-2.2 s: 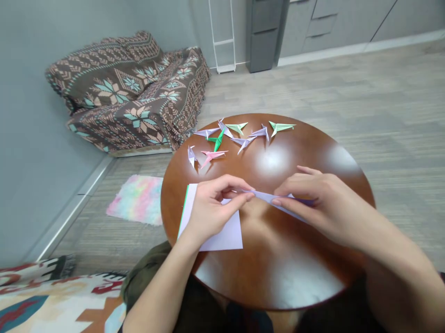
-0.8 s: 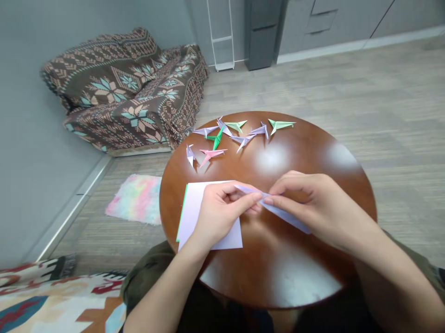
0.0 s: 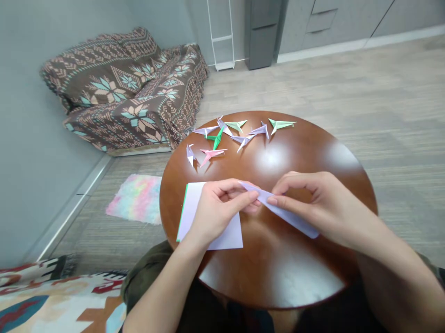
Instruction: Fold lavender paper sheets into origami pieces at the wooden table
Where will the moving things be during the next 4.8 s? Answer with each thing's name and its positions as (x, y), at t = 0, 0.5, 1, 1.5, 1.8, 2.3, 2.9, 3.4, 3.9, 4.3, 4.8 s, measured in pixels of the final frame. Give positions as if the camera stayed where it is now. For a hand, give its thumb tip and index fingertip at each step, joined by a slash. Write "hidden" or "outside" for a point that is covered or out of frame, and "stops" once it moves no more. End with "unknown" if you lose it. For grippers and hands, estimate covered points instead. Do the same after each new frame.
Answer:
partly folded lavender paper sheet: (284, 213) (282, 214) (283, 214) (263, 225) (259, 227) (262, 222) (265, 222) (267, 224) (267, 224) (265, 224) (266, 220)
left hand: (260, 194)/(258, 192) (258, 191)/(256, 196) (249, 184)/(249, 184) (252, 185)/(246, 193) (248, 183)/(245, 192) (249, 186)/(247, 191) (256, 193)/(256, 193) (261, 197)/(257, 198) (245, 184)/(242, 195) (224, 168)/(229, 180) (257, 194)/(247, 204)
right hand: (267, 199)/(270, 212) (264, 202)/(268, 213) (266, 200)/(271, 212) (252, 207)/(258, 218) (250, 208)/(254, 218) (256, 204)/(258, 213) (257, 206)/(260, 214) (256, 203)/(259, 213) (255, 205)/(258, 215) (255, 206)/(258, 216) (258, 202)/(258, 210)

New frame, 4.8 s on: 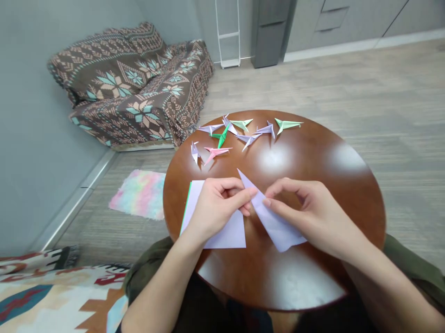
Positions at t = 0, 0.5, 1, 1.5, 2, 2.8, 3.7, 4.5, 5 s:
partly folded lavender paper sheet: (273, 220) (272, 222) (273, 211) (263, 211) (257, 216) (246, 214) (254, 225) (254, 226) (266, 206)
left hand: (265, 194)/(254, 204) (260, 190)/(251, 203) (272, 203)/(260, 208) (260, 194)/(256, 203) (267, 203)/(260, 207) (259, 209)/(251, 213) (261, 228)/(263, 235) (263, 228)/(264, 235) (270, 200)/(264, 202)
right hand: (265, 202)/(265, 210) (266, 201)/(265, 210) (269, 197)/(268, 204) (269, 201)/(268, 206) (263, 204)/(267, 211) (264, 204)/(267, 206) (269, 221)/(274, 229) (269, 220)/(274, 229) (288, 179)/(289, 184)

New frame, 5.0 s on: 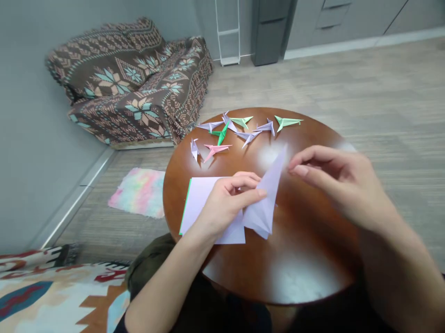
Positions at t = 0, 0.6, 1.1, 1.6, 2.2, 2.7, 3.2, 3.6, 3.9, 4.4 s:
partly folded lavender paper sheet: (266, 202) (291, 209) (291, 208) (291, 207) (293, 208) (294, 212) (295, 208) (292, 214) stops
left hand: (270, 196)/(263, 198) (266, 186)/(263, 189) (274, 195)/(271, 192) (281, 199)/(276, 196) (274, 190)/(270, 196) (263, 183)/(260, 193) (271, 186)/(259, 190) (260, 181)/(246, 182) (241, 171)/(230, 173) (256, 179)/(246, 183)
right hand: (287, 174)/(289, 179) (283, 197)/(285, 205) (280, 196)/(279, 206) (279, 197)/(279, 206) (281, 195)/(282, 206) (286, 202)/(288, 211) (283, 200)/(287, 205) (276, 204)/(282, 212) (275, 206)/(282, 213) (273, 206)/(279, 211)

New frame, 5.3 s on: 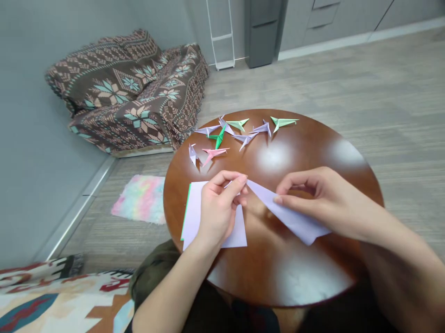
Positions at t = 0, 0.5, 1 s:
left hand: (253, 179)/(247, 183) (278, 196)/(269, 203) (279, 197)/(269, 207)

